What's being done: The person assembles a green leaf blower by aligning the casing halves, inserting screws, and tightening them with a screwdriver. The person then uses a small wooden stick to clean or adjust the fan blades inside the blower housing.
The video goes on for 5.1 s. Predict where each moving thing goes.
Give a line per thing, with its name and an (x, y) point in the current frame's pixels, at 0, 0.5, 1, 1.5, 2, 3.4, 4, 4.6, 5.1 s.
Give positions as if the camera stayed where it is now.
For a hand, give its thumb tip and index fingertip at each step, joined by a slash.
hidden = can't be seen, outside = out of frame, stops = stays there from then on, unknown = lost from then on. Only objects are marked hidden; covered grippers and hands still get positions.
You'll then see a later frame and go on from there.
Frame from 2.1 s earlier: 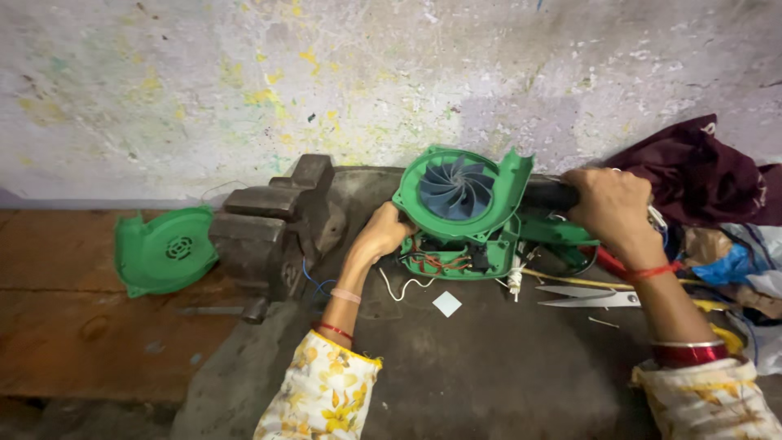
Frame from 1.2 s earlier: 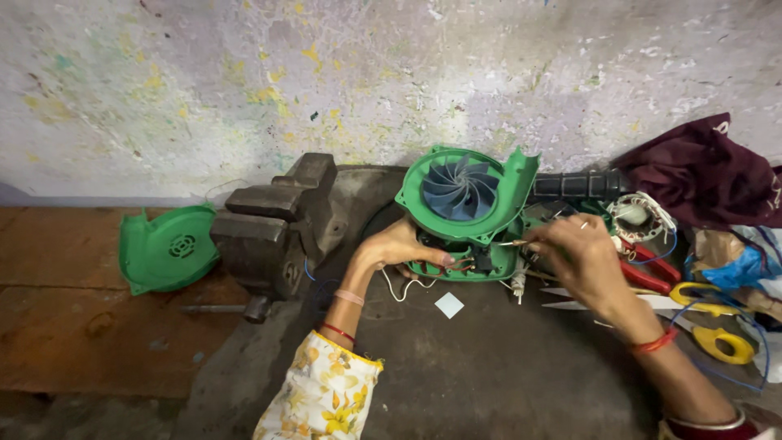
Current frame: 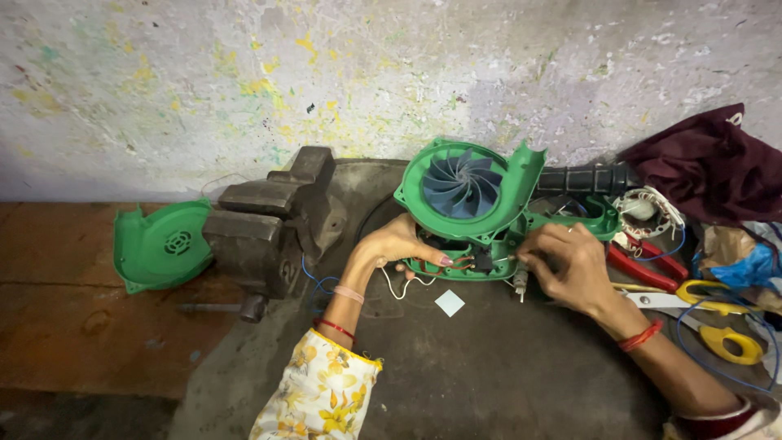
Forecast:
left hand: (446, 262)/(444, 234) (446, 262)/(444, 233) (443, 262)/(444, 232) (444, 262)/(444, 233) (443, 264)/(444, 232) (444, 261)/(442, 230) (441, 249)/(441, 224) (440, 236)/(441, 218) (439, 239)/(441, 221)
right hand: (526, 256)/(526, 251) (529, 258)/(540, 250) (528, 265)/(554, 262) (523, 260)/(540, 258) (515, 261)/(533, 258) (511, 259)/(544, 252) (508, 255)/(543, 250) (513, 262)/(543, 249) (521, 248)/(548, 242)

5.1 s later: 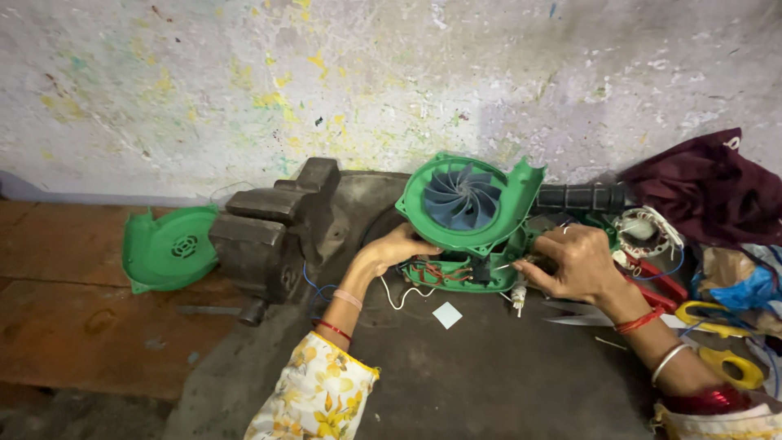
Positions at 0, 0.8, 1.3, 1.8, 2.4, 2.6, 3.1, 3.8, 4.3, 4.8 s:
green handle cover: (582, 235) (582, 235) (582, 235) (582, 235) (582, 235) (582, 235) (549, 241) (592, 222) (586, 214) (583, 223)
yellowish tester screwdriver: (511, 264) (517, 254) (510, 253) (517, 268) (512, 311) (536, 306) stops
left hand: (438, 252)/(441, 235) (438, 255)/(441, 234) (433, 249)/(436, 237) (397, 214)/(402, 216) (377, 210)/(380, 210) (391, 212)/(394, 211) (410, 226)/(411, 228) (401, 222)/(405, 220) (397, 193)/(399, 205) (407, 227)/(408, 226)
right hand: (517, 263)/(544, 258) (522, 260)/(549, 257) (524, 256)/(549, 255) (524, 269)/(555, 265) (524, 274)/(533, 269) (520, 274)/(533, 277) (544, 268)/(556, 225) (632, 219)/(618, 201) (606, 199)/(589, 202) (592, 223)/(585, 182)

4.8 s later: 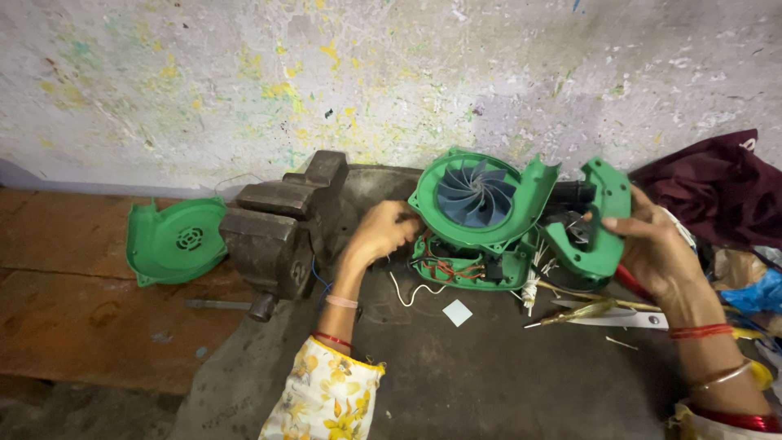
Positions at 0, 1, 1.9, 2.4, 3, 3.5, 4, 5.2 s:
green handle cover: (601, 222) (565, 271) (507, 271) (500, 274) (500, 276) (496, 284) (481, 275) (475, 272)
left hand: (416, 223)/(416, 223) (427, 235)/(424, 229) (423, 241)/(418, 239) (446, 264)/(439, 263) (444, 266)/(428, 271) (442, 259)/(431, 264) (430, 238)/(419, 247) (424, 236)/(424, 227)
right hand: (607, 223)/(600, 180) (569, 227)/(560, 214) (551, 263)/(537, 227) (543, 262)/(539, 231) (549, 272)/(538, 232) (546, 309)/(532, 248) (522, 304)/(525, 246) (520, 300)/(511, 254)

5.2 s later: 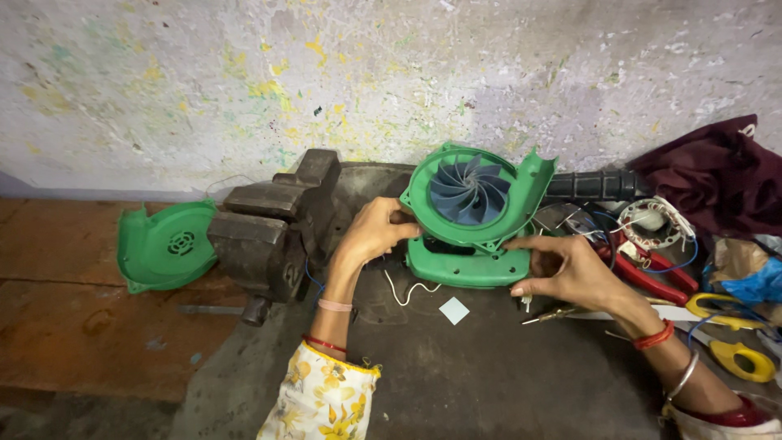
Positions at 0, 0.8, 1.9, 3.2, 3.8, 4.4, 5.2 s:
left hand: (417, 231)/(417, 222) (422, 247)/(424, 226) (424, 213)/(431, 221) (429, 220)/(434, 218) (428, 250)/(430, 220) (430, 259)/(432, 228) (378, 198)/(377, 176)
right hand: (516, 294)/(506, 247) (522, 267)/(525, 240) (531, 244)/(546, 279) (525, 239)/(544, 266) (520, 261)/(521, 262) (525, 242)/(532, 259) (434, 339)/(415, 326)

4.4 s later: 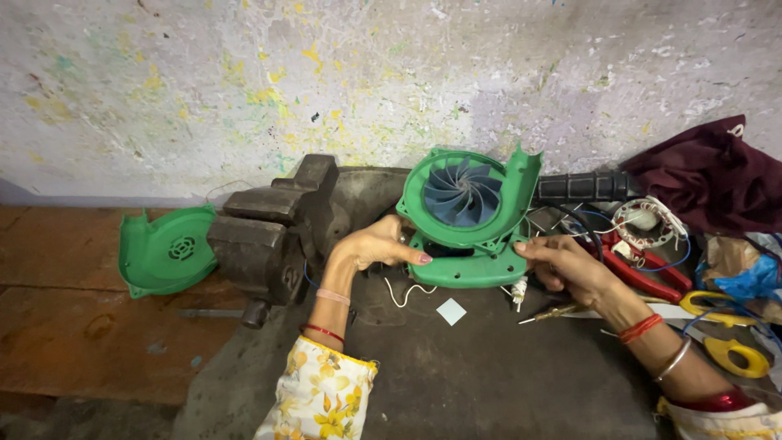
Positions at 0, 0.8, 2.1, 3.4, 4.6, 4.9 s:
short blue wire: (309, 277) (309, 277) (365, 312) (400, 315) stops
left hand: (427, 263)/(429, 232) (375, 203)/(374, 182) (396, 214)/(390, 190) (400, 226)/(403, 216) (433, 227)/(424, 222) (431, 227)/(429, 233)
right hand: (520, 245)/(527, 262) (431, 341)/(411, 328) (439, 343)/(406, 331) (473, 310)/(452, 294) (528, 247)/(521, 238) (514, 270)/(510, 265)

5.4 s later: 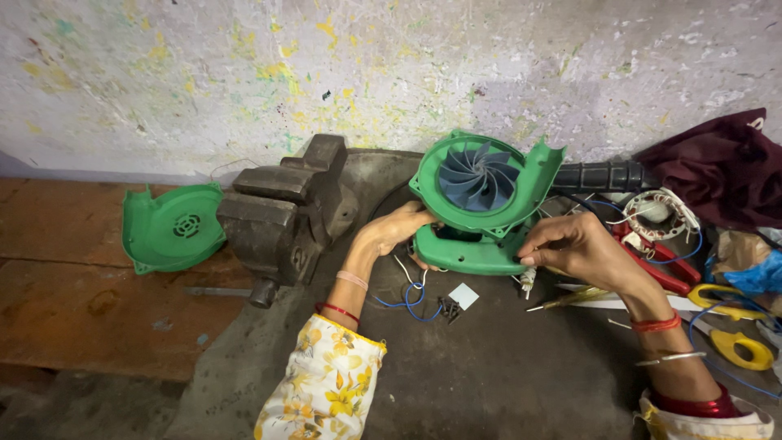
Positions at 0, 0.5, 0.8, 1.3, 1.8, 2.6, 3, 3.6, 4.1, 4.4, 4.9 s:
right hand: (526, 261)/(522, 258) (527, 257)/(526, 254) (527, 260)/(521, 254) (532, 255)/(519, 248) (522, 261)/(515, 250) (522, 253)/(517, 249) (555, 205)/(550, 207) (516, 226)/(533, 231) (514, 245)/(537, 227) (517, 252)/(535, 219) (526, 234)/(535, 232)

